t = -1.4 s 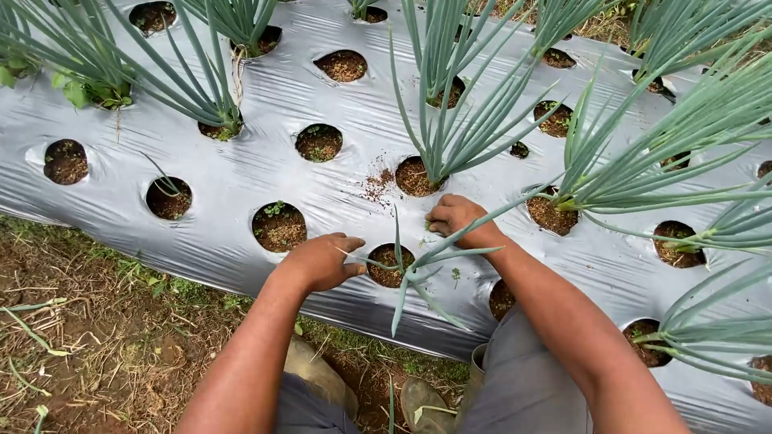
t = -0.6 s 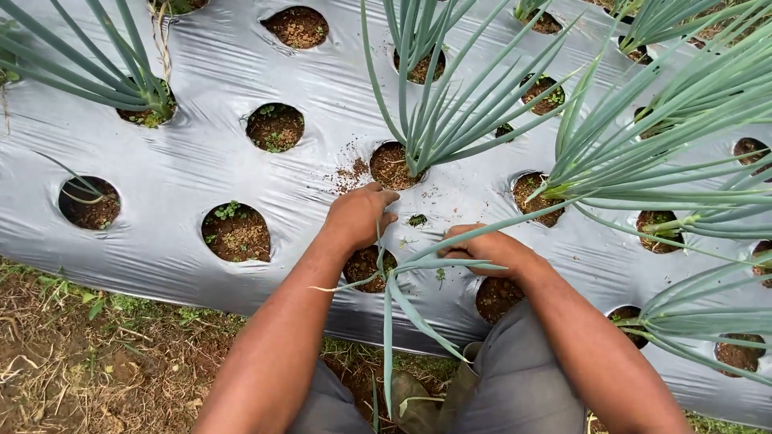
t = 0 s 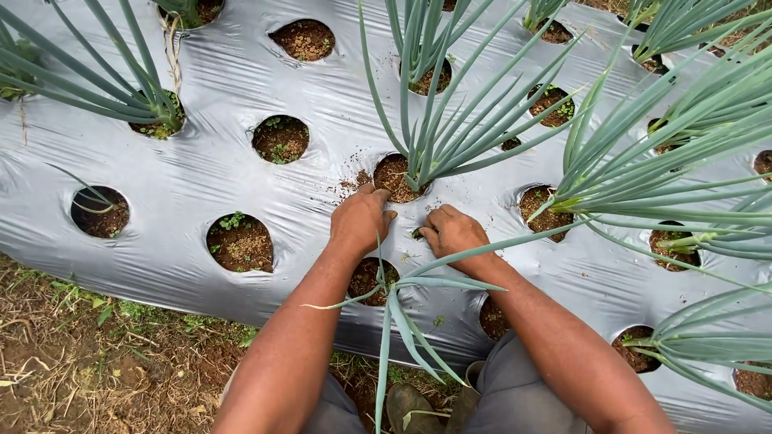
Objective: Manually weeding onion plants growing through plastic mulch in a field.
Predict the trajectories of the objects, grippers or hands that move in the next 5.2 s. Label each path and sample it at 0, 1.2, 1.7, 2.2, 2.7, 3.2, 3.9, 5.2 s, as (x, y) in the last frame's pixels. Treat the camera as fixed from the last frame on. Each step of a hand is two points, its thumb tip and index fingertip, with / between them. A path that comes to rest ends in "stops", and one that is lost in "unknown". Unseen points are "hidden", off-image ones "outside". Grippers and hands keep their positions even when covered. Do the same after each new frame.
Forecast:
left hand: (390, 215)/(387, 199) (389, 193)/(382, 194) (396, 201)/(390, 201) (382, 214)/(380, 217) (327, 293)/(328, 291) (292, 373)/(294, 352) (196, 308)/(193, 288) (220, 246)/(223, 247)
right hand: (424, 230)/(432, 228) (442, 174)/(443, 176) (432, 181)/(434, 180) (439, 216)/(437, 213) (431, 338)/(431, 336) (364, 367)/(356, 351) (249, 255)/(239, 238) (235, 209)/(233, 206)

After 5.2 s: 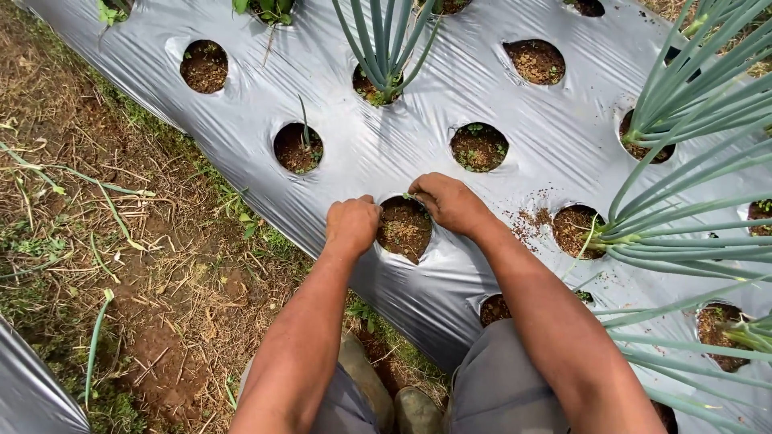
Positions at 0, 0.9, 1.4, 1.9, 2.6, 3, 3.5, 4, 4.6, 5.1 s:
left hand: (373, 220)/(372, 221) (320, 233)/(318, 238) (229, 352)/(229, 313) (246, 336)/(246, 316) (246, 343)/(243, 311) (237, 342)/(237, 310) (227, 336)/(230, 313) (278, 245)/(266, 233) (278, 265)/(261, 264) (285, 275)/(283, 270)
right hand: (414, 196)/(414, 193) (364, 226)/(370, 226) (369, 304)/(357, 297) (352, 313)/(356, 309) (331, 315)/(338, 310) (285, 317)/(293, 300) (287, 287)/(300, 287) (302, 248)/(279, 218) (299, 244)/(276, 216) (297, 245)/(276, 217)

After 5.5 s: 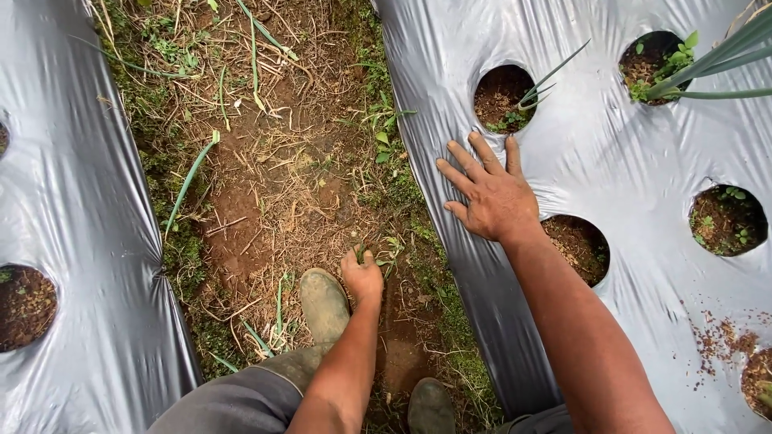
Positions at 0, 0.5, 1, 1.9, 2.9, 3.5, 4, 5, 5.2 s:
leafy weed with grass blades: (384, 142) (384, 142) (384, 142) (382, 120) (366, 166) hidden hidden hidden hidden
left hand: (372, 253)/(358, 249) (401, 250)/(401, 242) (399, 163)/(374, 151) (400, 129)/(385, 123) (380, 172)/(369, 170) (399, 131)/(398, 138) (393, 193)/(376, 181) (429, 231)/(430, 245) (386, 233)/(395, 241)

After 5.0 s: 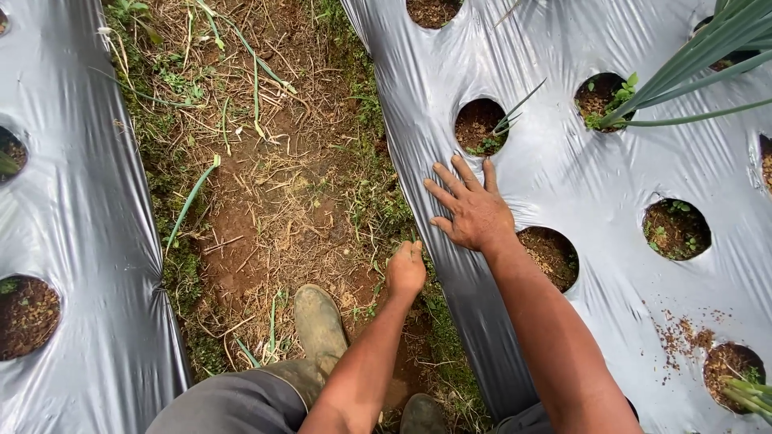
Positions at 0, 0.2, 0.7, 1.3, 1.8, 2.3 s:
left hand: (417, 244)/(418, 258) (378, 246)/(386, 255) (406, 244)/(399, 241) (353, 310)/(355, 299) (247, 322)/(256, 304) (236, 355)/(234, 337)
right hand: (430, 218)/(426, 180) (429, 218)/(425, 180) (430, 220)/(425, 180) (446, 285)/(440, 249) (457, 331)/(451, 307) (475, 293)/(473, 260)

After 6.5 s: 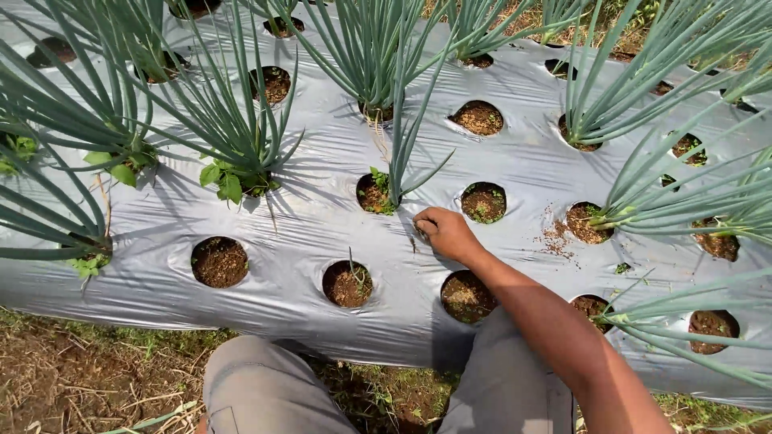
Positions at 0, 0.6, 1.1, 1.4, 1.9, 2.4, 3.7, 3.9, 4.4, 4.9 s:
weed clump with soil: (388, 207) (395, 213) (400, 217) (392, 333) hidden hidden hidden hidden hidden hidden
right hand: (417, 219)/(414, 218) (379, 212)/(396, 212) (403, 207)/(412, 218) (390, 320)/(394, 314) (347, 258)/(359, 251) (374, 276)/(380, 273) (490, 213)/(494, 216) (512, 199)/(510, 207) (477, 211)/(474, 201) (484, 210)/(476, 210)

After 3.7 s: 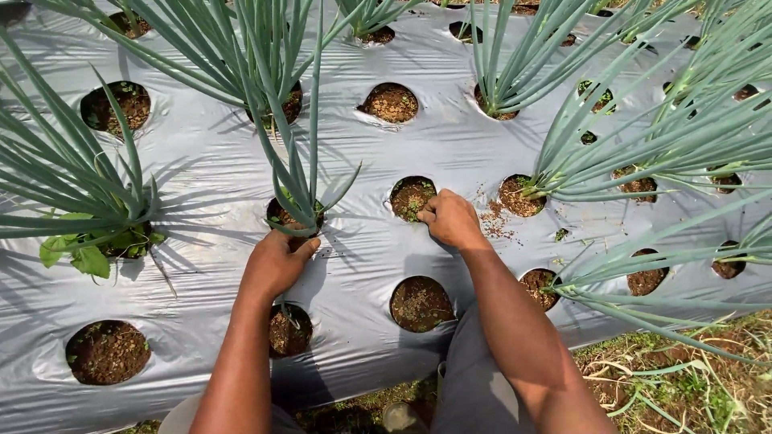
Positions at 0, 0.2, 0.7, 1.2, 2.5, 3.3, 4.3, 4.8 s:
tiny green weed sprig: hidden hidden hidden hidden (403, 194) (364, 281) hidden hidden
left hand: (318, 240)/(313, 232) (327, 241)/(322, 235) (378, 282)/(371, 259) (373, 280)/(366, 260) (373, 271)/(369, 252) (334, 263)/(332, 247) (278, 229)/(271, 207) (277, 231)/(273, 205)
right hand: (424, 214)/(428, 215) (443, 194)/(443, 202) (410, 215)/(404, 204) (417, 212)/(408, 213) (401, 202)/(406, 191) (367, 263)/(365, 258) (297, 198)/(292, 182) (310, 206)/(305, 199)

